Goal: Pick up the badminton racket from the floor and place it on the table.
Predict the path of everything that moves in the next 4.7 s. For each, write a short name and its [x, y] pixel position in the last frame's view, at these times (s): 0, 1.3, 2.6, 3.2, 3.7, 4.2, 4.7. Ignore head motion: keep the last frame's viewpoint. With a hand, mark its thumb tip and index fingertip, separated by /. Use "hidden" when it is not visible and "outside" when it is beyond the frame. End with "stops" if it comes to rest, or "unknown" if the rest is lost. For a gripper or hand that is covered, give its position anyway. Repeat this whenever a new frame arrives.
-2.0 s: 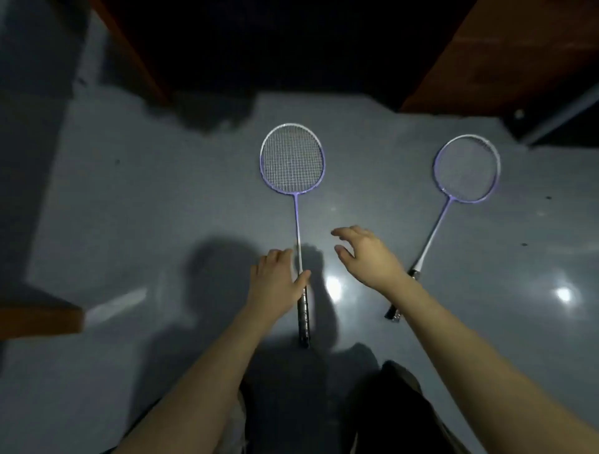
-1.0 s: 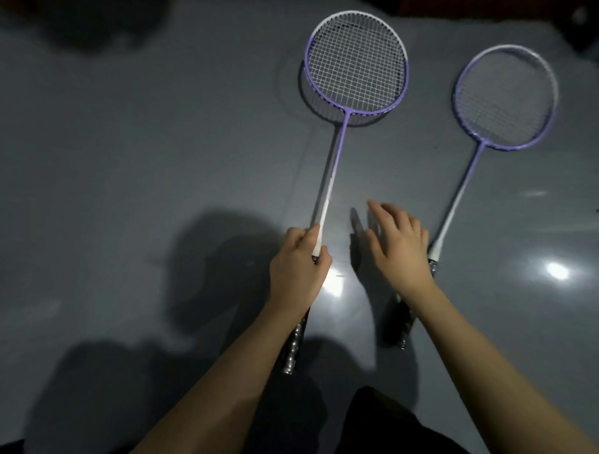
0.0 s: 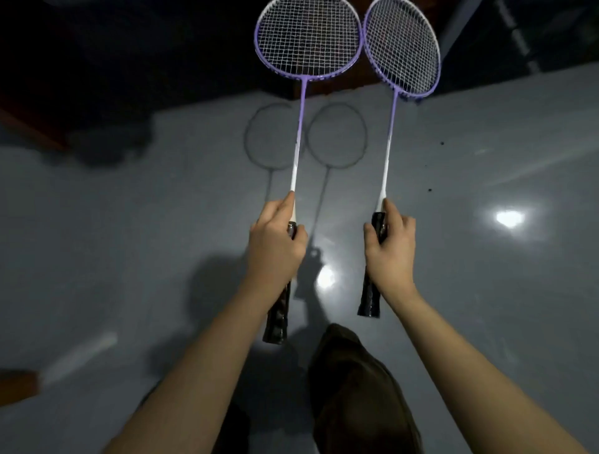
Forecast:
purple and white badminton racket: [300, 122] hidden outside outside stops
purple and white badminton racket: [391, 129] hidden outside outside stops

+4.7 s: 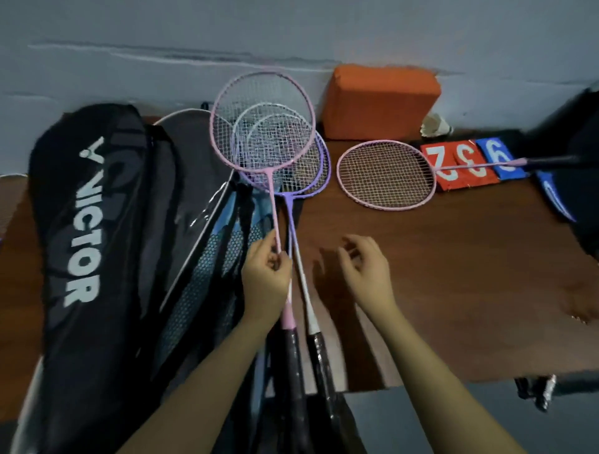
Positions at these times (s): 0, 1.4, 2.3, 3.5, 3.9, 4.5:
pink badminton racket: [274, 213] [306, 230] stops
pink badminton racket: [459, 168] [419, 194] [452, 241] [318, 222] [321, 228] [319, 240]
left hand: [282, 253]/[278, 227] [381, 287]/[371, 255] [374, 260]/[362, 239] [282, 182]/[274, 166] [281, 203]/[277, 177] [367, 291]/[364, 260]
right hand: [342, 248]/[340, 236] [399, 213]/[402, 192] [440, 234]/[435, 229] [309, 204]/[310, 187] [310, 242]/[313, 226] [417, 313]/[408, 296]

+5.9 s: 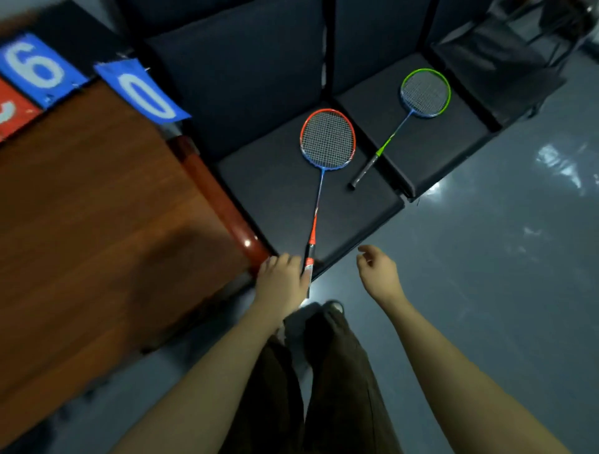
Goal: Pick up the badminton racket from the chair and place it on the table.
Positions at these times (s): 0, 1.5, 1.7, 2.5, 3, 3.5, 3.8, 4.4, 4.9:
red and blue badminton racket: [320, 190] [326, 171] [319, 167] [72, 438] hidden hidden hidden outside outside
green and blue badminton racket: [401, 125] [392, 125] [391, 109] [221, 89] outside hidden hidden outside outside
left hand: [308, 271]/[297, 271] [327, 166]/[329, 144] [320, 162]/[326, 136] [107, 351]/[55, 304] unknown
right hand: [362, 256]/[359, 250] [360, 172]/[377, 158] [358, 177]/[376, 160] [226, 367]/[247, 307] outside outside outside outside outside

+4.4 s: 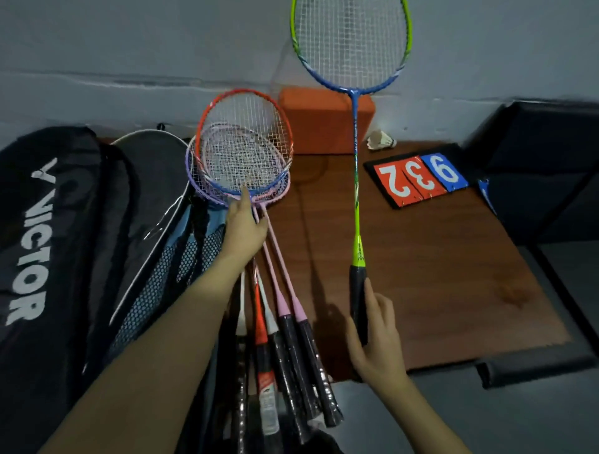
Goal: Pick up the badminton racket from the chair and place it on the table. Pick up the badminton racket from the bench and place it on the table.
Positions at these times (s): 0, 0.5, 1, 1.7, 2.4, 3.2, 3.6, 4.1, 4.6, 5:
red and blue badminton racket: [253, 229] [258, 256] stops
green and blue badminton racket: [356, 145] [307, 173] [281, 213] [283, 220] stops
left hand: [264, 218]/[244, 187] [261, 315]/[257, 282] [258, 324]/[255, 294] [257, 335]/[253, 305] outside outside outside outside outside outside
right hand: [346, 318]/[366, 274] [298, 341]/[316, 298] [298, 363]/[306, 320] [301, 358]/[309, 319] outside outside outside outside outside outside

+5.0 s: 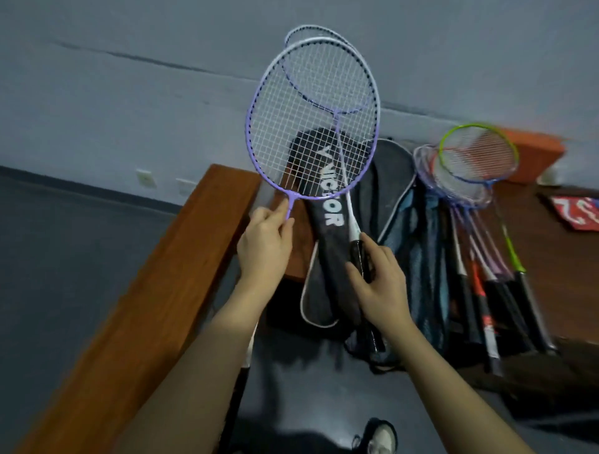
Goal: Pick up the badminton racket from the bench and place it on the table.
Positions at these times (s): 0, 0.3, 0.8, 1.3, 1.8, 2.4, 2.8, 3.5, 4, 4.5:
green and blue badminton racket: [499, 213] [499, 213] [499, 213] [499, 213] [499, 213] [499, 213] [496, 208] [491, 226] stops
purple and white badminton racket: [281, 232] [432, 231] [492, 216] [475, 194] [456, 224] [452, 215] [454, 205] [451, 208] [439, 214] [439, 214]
purple and white badminton racket: [341, 150] [444, 168] [499, 185] [487, 183] [472, 189] [457, 216] [444, 215] stops
left hand: [290, 218]/[287, 195] [438, 211]/[433, 193] [496, 202]/[490, 191] [476, 184]/[471, 171] [458, 229]/[452, 206] [458, 239]/[451, 219] [457, 231]/[453, 216] [466, 236]/[450, 218] [424, 250]/[412, 241] [349, 238]/[337, 224]
right hand: [349, 265]/[361, 232] [477, 266]/[488, 236] [547, 269]/[553, 242] [527, 257]/[529, 236] [515, 264]/[514, 243] [496, 250]/[503, 238] [508, 250]/[505, 235] [507, 260]/[508, 247] [468, 251]/[460, 244] [367, 233]/[367, 224]

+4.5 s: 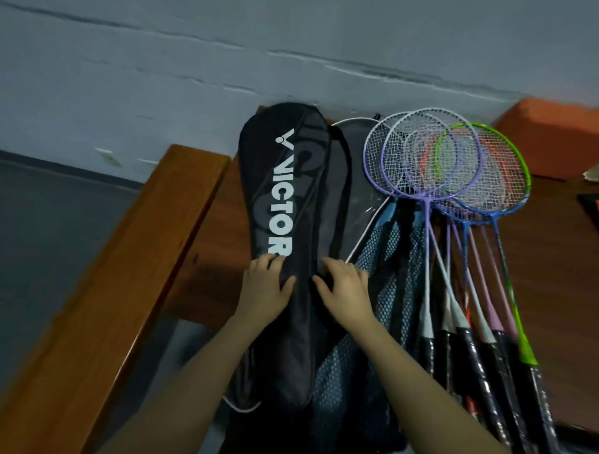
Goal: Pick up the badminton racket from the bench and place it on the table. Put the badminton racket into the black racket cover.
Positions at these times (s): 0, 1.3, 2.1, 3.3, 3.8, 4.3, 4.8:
purple and white badminton racket: [427, 239] [427, 239] [427, 239] [436, 227] [428, 229] [444, 229] [507, 239]
purple and white badminton racket: [433, 239] [433, 239] [433, 239] [431, 230] [427, 232] [443, 235] [505, 247]
black Victor racket cover: [284, 248] [308, 232] [343, 213] [347, 231] [349, 229] [352, 227] [386, 238]
left hand: [293, 278]/[281, 255] [299, 219]/[298, 195] [309, 208]/[314, 181] [362, 232]/[367, 212] [367, 231]/[370, 211] [366, 229]/[369, 209] [407, 222]/[408, 200]
right hand: [316, 273]/[321, 257] [317, 249]/[322, 227] [377, 225]/[376, 203] [444, 267]/[444, 261] [432, 255]/[442, 230] [450, 260]/[452, 242] [503, 283]/[512, 258]

